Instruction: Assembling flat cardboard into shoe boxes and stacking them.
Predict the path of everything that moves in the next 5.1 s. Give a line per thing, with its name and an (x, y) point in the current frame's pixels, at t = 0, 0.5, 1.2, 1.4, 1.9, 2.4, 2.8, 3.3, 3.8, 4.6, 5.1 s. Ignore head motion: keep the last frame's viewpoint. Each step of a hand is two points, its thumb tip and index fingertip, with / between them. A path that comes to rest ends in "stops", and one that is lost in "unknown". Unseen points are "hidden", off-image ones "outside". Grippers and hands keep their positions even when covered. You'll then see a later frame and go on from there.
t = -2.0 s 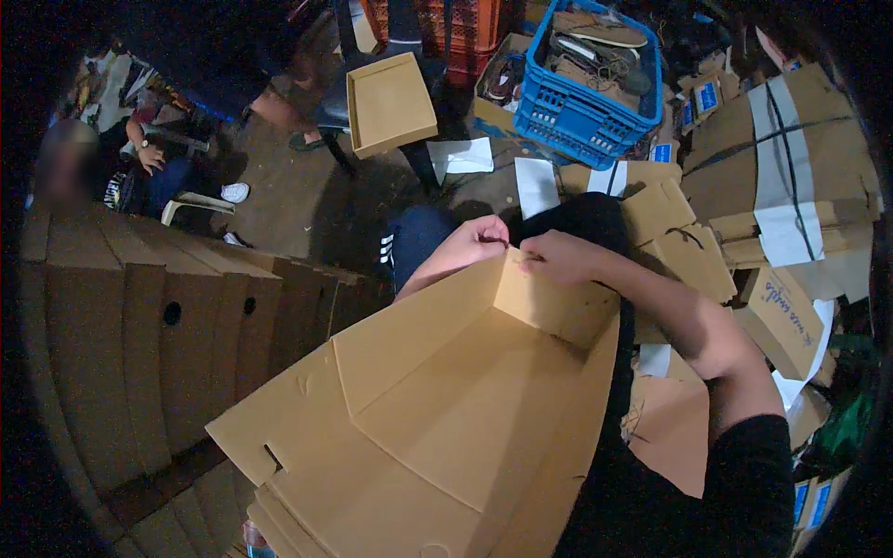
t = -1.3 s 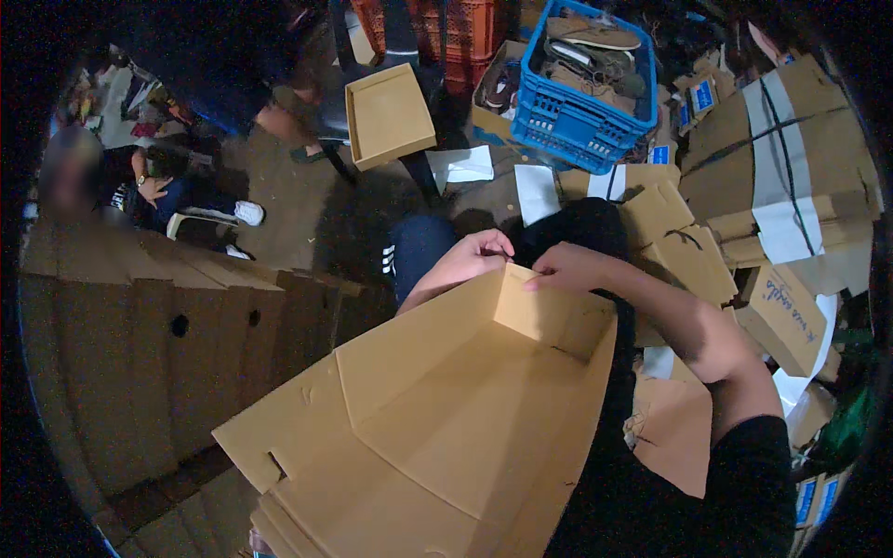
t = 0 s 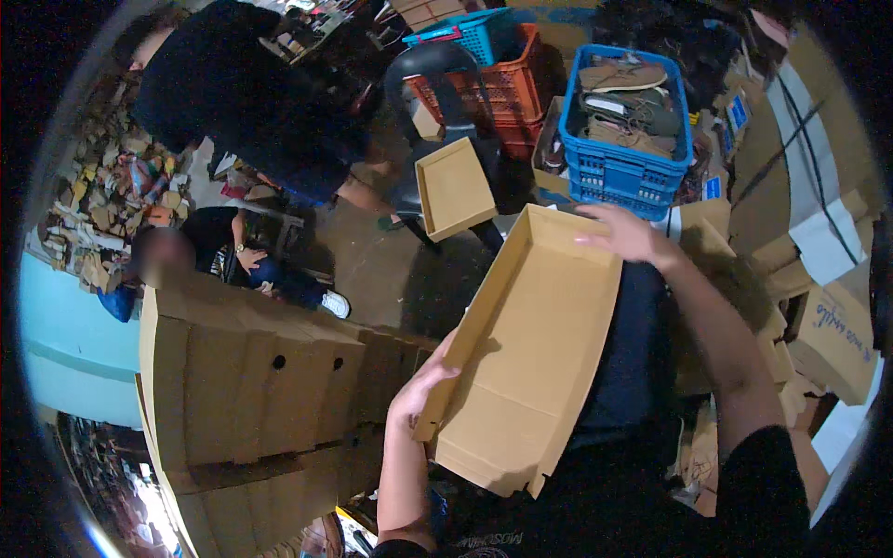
brown cardboard shoe box: (523, 342) (527, 311) (548, 300) (559, 308) (536, 314) (537, 303) (530, 299) (521, 293) (526, 299) (526, 309) (520, 314)
left hand: (456, 361)/(474, 323) (459, 335)/(474, 302) (480, 360)/(476, 306) (494, 418)/(483, 322) (523, 362)/(486, 348) (511, 344)/(487, 335) (489, 329)/(466, 329) (505, 353)/(486, 355) (505, 340)/(492, 354) (488, 377)/(485, 355) (479, 329)/(463, 326)
right hand: (587, 240)/(588, 212) (589, 412)/(589, 357) (650, 375)/(628, 315) (657, 356)/(631, 300) (601, 358)/(606, 337) (592, 359)/(577, 340) (649, 299)/(638, 276) (613, 351)/(602, 334) (613, 353)/(608, 332) (585, 332)/(590, 296) (567, 348)/(562, 326)

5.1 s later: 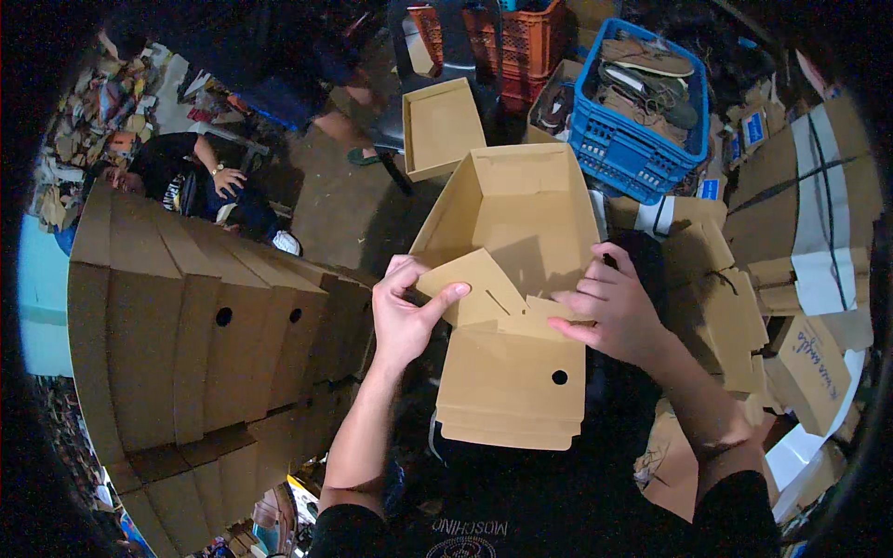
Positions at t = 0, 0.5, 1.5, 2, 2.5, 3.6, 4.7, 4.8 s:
brown cardboard shoe box: (513, 279) (513, 278) (508, 270) (502, 259) (503, 262) (498, 252) (489, 252) (491, 250)
left hand: (465, 289)/(446, 283) (485, 297)/(459, 290) (473, 293)/(462, 288) (477, 276)/(466, 256) (467, 290)/(469, 256) (456, 301)/(460, 272) (455, 295)/(456, 265) (456, 294)/(457, 264)
right hand: (559, 324)/(560, 300) (548, 328)/(557, 311) (557, 300)/(571, 287) (552, 276)/(549, 254) (550, 279)/(548, 253) (553, 293)/(537, 274) (580, 247)/(575, 237) (602, 243)/(601, 216)

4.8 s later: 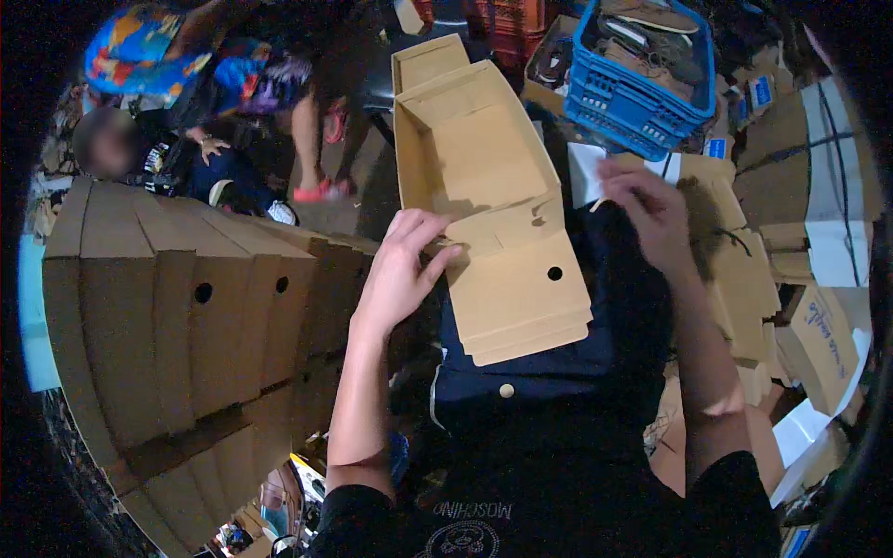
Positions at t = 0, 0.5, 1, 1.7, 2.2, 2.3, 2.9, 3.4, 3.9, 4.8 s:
brown cardboard shoe box: (488, 202) (491, 204) (496, 206) (488, 186) (452, 181) (451, 180) (469, 179) (460, 209) (501, 180) (455, 380)
left hand: (452, 250)/(452, 219) (450, 243)/(454, 202) (451, 239)/(443, 229) (476, 324)/(459, 213) (458, 237)/(444, 248) (467, 233)/(455, 246) (560, 272)/(545, 278) (600, 319)/(591, 276) (647, 332)/(640, 250) (523, 206)/(545, 250)
right hand: (608, 194)/(605, 166) (590, 291)/(577, 262) (589, 291)/(580, 264) (578, 251)/(581, 238) (577, 234)/(608, 195) (579, 230)/(617, 180) (570, 245)/(548, 230) (596, 248)/(561, 238) (636, 236)/(607, 228) (578, 290)/(543, 292)

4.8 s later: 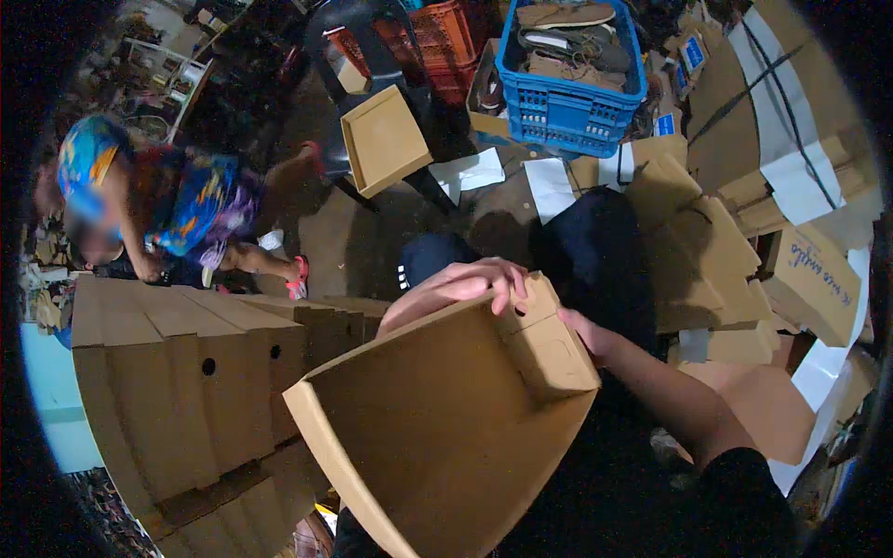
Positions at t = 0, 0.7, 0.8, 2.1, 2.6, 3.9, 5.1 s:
brown cardboard shoe box: (446, 412) (460, 432) (460, 433) (527, 310) (520, 299) (531, 302) (533, 293)
left hand: (463, 244)/(498, 276) (507, 271)/(491, 305) (507, 271)/(492, 307) (423, 229)/(424, 239) (437, 197)/(429, 181) (441, 189)/(438, 185) (440, 193)/(418, 184)
right hand: (549, 303)/(520, 313) (532, 300)/(516, 308) (532, 301)/(516, 310) (544, 174)/(527, 156) (531, 168)/(523, 121) (530, 167)/(523, 154) (535, 103)/(528, 134)

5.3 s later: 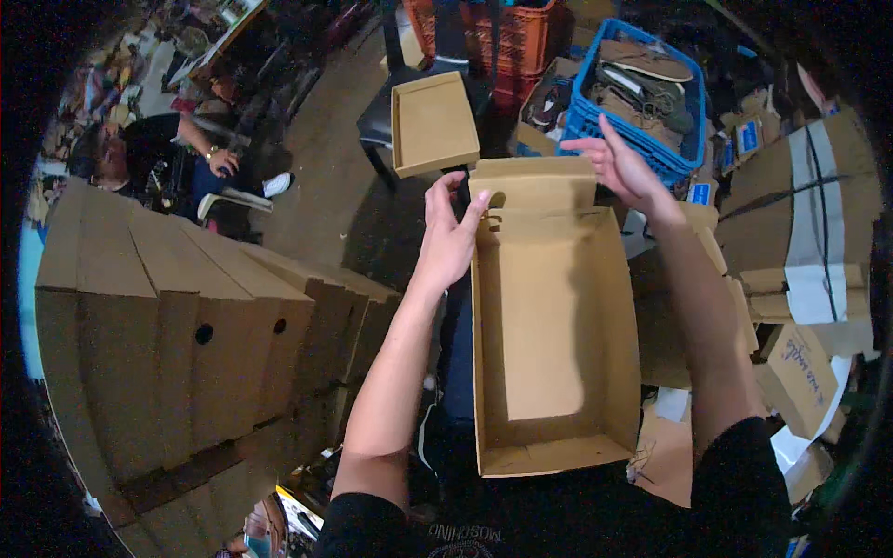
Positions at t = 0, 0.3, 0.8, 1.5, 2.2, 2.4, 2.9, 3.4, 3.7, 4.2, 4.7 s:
brown cardboard shoe box: (553, 324) (551, 337) (549, 347) (549, 350) (546, 349) (545, 349) (544, 345) (550, 344) stops
left hand: (483, 194)/(458, 175) (489, 192)/(499, 199) (509, 230)/(512, 211) (504, 245)/(508, 219) (500, 229)/(503, 197) (497, 231)/(501, 198) (490, 230)/(496, 198) (496, 235)/(497, 198) (484, 227)/(491, 201) (489, 222)/(487, 197) (493, 222)/(493, 200)
right hand: (598, 121)/(562, 151) (570, 184)/(572, 195) (529, 232)/(524, 221) (551, 253)/(540, 217) (521, 236)/(526, 200) (513, 235)/(520, 203) (511, 228)/(521, 202) (515, 229)/(521, 192) (512, 231)/(513, 195) (501, 224)/(502, 196) (503, 227)/(514, 199)

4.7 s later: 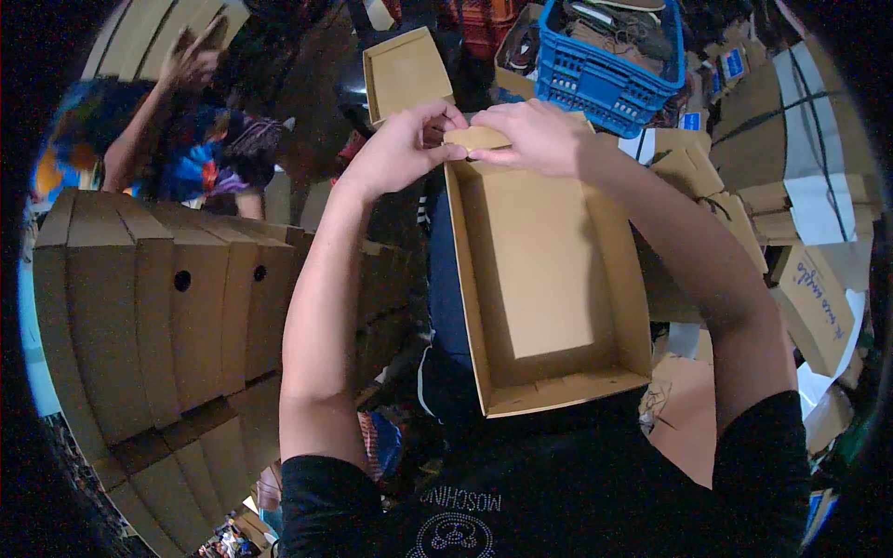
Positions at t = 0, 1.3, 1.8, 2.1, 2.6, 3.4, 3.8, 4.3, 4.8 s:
left hand: (466, 150)/(464, 130) (458, 139)/(463, 121) (461, 133)/(466, 113) (457, 136)/(467, 115) (455, 138)/(466, 120) (458, 132)/(455, 126) stops
right hand: (478, 154)/(487, 128) (484, 141)/(476, 121) (487, 140)/(484, 120) (481, 137)/(484, 120) (480, 135)/(481, 118) (568, 136)/(557, 109) (572, 149)/(566, 126) (558, 116)/(554, 103) (554, 119)/(552, 100)

